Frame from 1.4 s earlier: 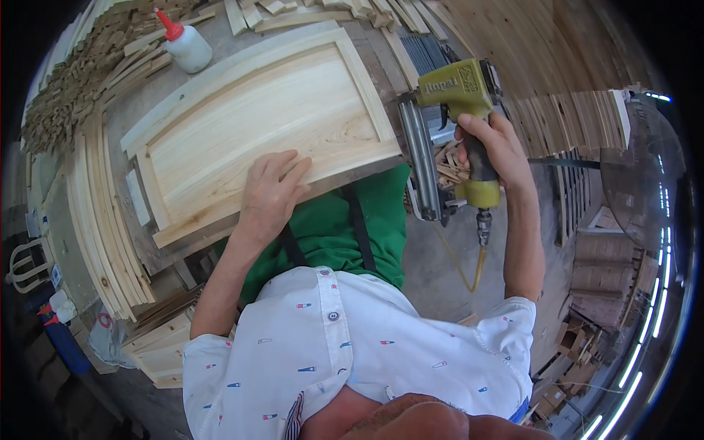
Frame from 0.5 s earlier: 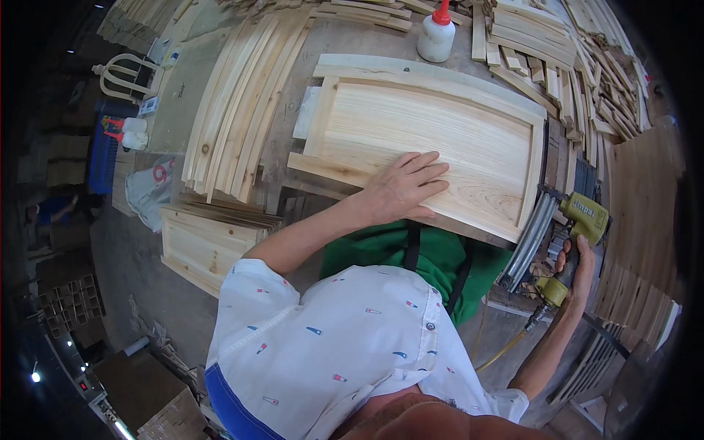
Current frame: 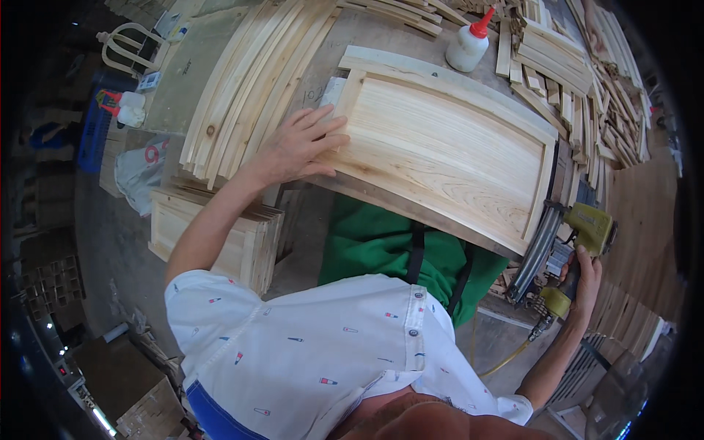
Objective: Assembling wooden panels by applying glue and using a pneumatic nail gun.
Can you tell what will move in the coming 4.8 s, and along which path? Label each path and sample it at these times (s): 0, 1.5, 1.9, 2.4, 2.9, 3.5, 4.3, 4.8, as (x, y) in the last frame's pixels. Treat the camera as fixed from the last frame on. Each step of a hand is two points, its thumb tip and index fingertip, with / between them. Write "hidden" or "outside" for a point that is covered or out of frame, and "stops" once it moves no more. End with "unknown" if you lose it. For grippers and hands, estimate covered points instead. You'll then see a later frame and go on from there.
green pneumatic nail gun: (574, 251) (362, 131) (361, 144) (440, 193) (497, 245) (510, 249) (582, 197) (577, 223)
framed wooden panel: (440, 159) (430, 128) (422, 124) (396, 139) (428, 149) (443, 154) (449, 149) (453, 155)
left hand: (331, 172)/(345, 139) (338, 172)/(337, 110) (339, 169)/(342, 113) (337, 176)/(344, 115) (331, 172)/(337, 112) (324, 171)/(335, 115) (316, 166)/(315, 133) (324, 172)/(320, 144)
right hand: (583, 243)/(576, 253) (371, 152)/(390, 150) (369, 170)/(390, 161) (440, 222)/(454, 214) (491, 263)/(499, 259) (503, 265)/(508, 260) (571, 218)/(587, 211) (518, 217)/(533, 205)

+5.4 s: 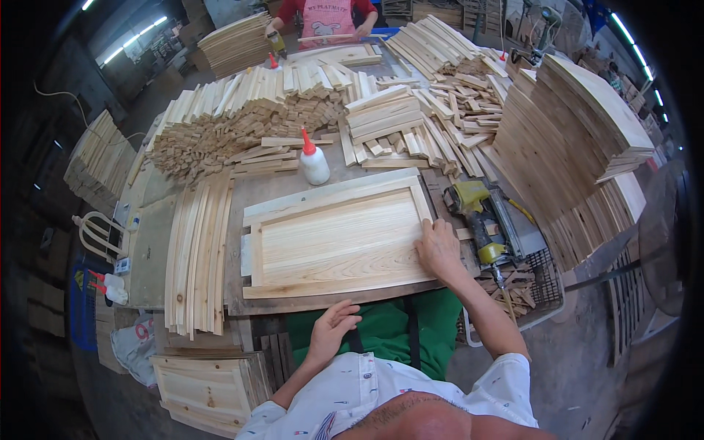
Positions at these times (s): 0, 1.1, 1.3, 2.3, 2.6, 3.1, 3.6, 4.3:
framed wooden panel: (339, 240) (339, 252) (317, 247) (203, 394) (207, 388) (206, 370) stops
flat wooden panel with a dark knot: (600, 104) (600, 104) (600, 104) (600, 104) (600, 104) (600, 104) (605, 103) (462, 74)
left hand: (351, 317)/(349, 301) (373, 286)/(375, 271) (351, 300)/(350, 280) (212, 424)/(213, 427) (218, 418)/(219, 423) (217, 338)/(208, 328) (538, 75)/(516, 47) (344, 40)/(338, 31)
right hand: (423, 242)/(427, 230) (454, 229)/(461, 207) (443, 211)/(447, 191) (241, 363)/(233, 356) (248, 360)/(243, 356) (316, 310)/(312, 303) (616, 156)/(634, 146) (523, 188)/(538, 145)

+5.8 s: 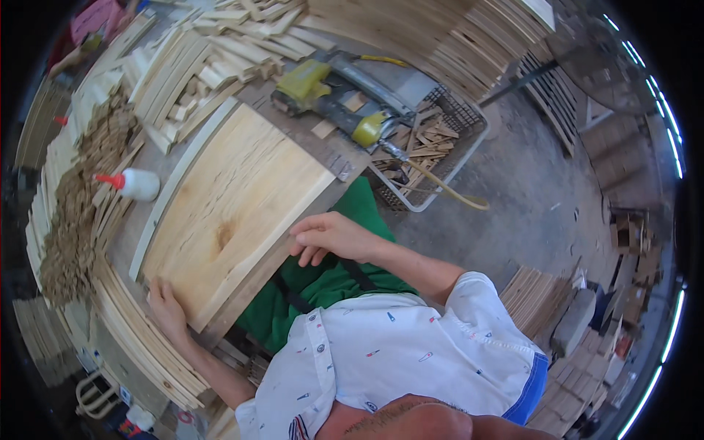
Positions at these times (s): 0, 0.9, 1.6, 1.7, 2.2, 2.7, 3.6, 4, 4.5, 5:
left hand: (163, 285)/(151, 278) (255, 218)/(252, 200) (243, 236)/(239, 224) (247, 233)/(245, 220) (235, 262)/(230, 249) (249, 256)/(246, 244) (262, 246)/(257, 236) (251, 264)/(248, 253) (191, 276)/(180, 269) (151, 323)/(144, 325)
right hand: (304, 225)/(297, 229) (398, 74)/(399, 70) (509, 100)/(496, 98) (507, 81)/(494, 83) (504, 59)/(483, 57) (497, 70)/(483, 66) (493, 83)/(477, 84) (485, 113)/(479, 113) (328, 159)/(322, 162) (290, 185)/(285, 185)

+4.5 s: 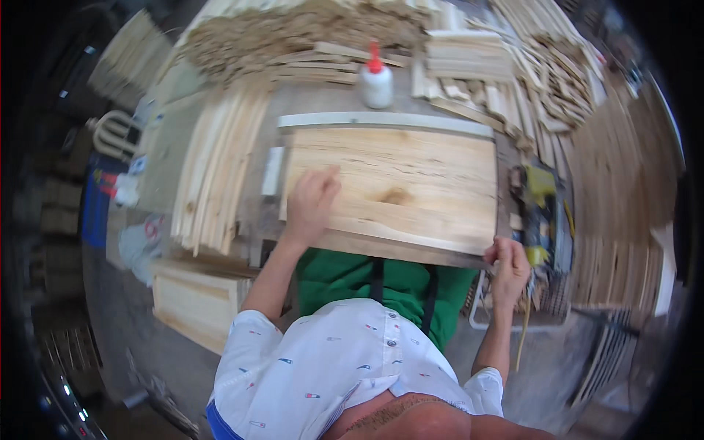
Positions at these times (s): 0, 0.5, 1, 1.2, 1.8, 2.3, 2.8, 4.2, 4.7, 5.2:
white glue bottle with red nozzle: (375, 84) (375, 84) (375, 84) (375, 84) (375, 84) (396, 109) (418, 175) (333, 97) (367, 98) (453, 112)
left hand: (335, 185)/(334, 171) (239, 162)/(231, 156) (234, 159)/(229, 154) (236, 156)/(232, 153) (329, 114)/(314, 91) (402, 124)/(387, 91) (419, 190)/(401, 152) (296, 198)/(294, 185) stops
right hand: (502, 242)/(495, 237) (461, 223)/(457, 219) (460, 224)/(457, 219) (460, 224)/(457, 219) (462, 222)/(458, 216) (455, 189)/(458, 175) (456, 185)/(438, 168) (326, 99)/(347, 84) (362, 98)/(380, 85) (452, 111)/(466, 101)

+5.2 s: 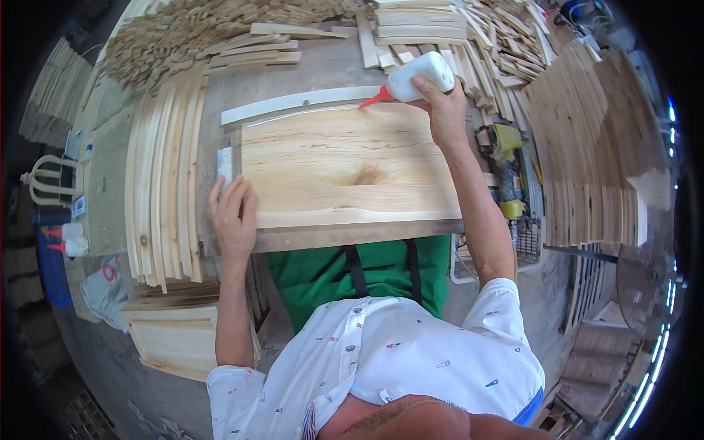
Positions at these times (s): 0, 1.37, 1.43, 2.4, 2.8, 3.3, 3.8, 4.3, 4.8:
white glue bottle with red nozzle: (417, 79) (521, 178) (521, 188) (292, 80) (289, 120) (292, 178) (383, 189) (508, 217) (527, 200)
left hand: (251, 198)/(247, 185) (238, 203)/(236, 192) (238, 206)/(235, 195) (238, 207)/(234, 198) (237, 205)/(233, 197) (235, 204)/(230, 195) (232, 205)/(227, 197) (219, 210)/(214, 199) (186, 217)/(171, 207)
right hand: (416, 78)/(426, 67) (520, 171)/(534, 169) (521, 185)/(534, 179) (286, 82)/(304, 67) (284, 122)/(302, 100) (286, 189)/(304, 150) (377, 204)/(398, 164) (507, 226)/(527, 205) (545, 204)/(533, 186)

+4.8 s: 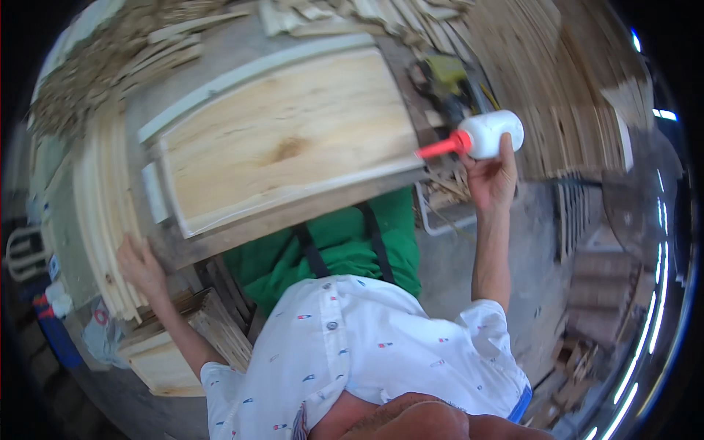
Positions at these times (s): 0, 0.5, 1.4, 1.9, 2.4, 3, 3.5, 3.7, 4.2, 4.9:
green pneumatic nail gun: (451, 90) (451, 90) (451, 90) (451, 90) (456, 99) (486, 73) (435, 52) (430, 51) (426, 46) (402, 48)
white glue bottle with red nozzle: (487, 135) (265, 23) (239, 34) stops
long thin wooden strip: hidden (128, 208) (257, 145) (279, 83) (273, 78) (266, 80) (267, 82) (267, 83) (265, 81) (250, 86)
left hand: (141, 239)/(126, 234) (149, 233)/(134, 226) (190, 232)/(180, 212) (276, 95)/(281, 80) (273, 84)/(277, 72) (273, 83)/(278, 70) (276, 84)/(280, 72) (275, 86)/(279, 72) (272, 84)/(277, 69) (163, 138)/(160, 132)
right hand: (509, 136)/(492, 119) (279, 31)/(276, 9) (349, 71)/(342, 66) (460, 109)/(455, 100) (455, 114)/(459, 101) (474, 81)/(480, 80) (427, 49)/(431, 55) (423, 52)/(430, 58) (417, 43)/(423, 54) (392, 45)/(401, 50)

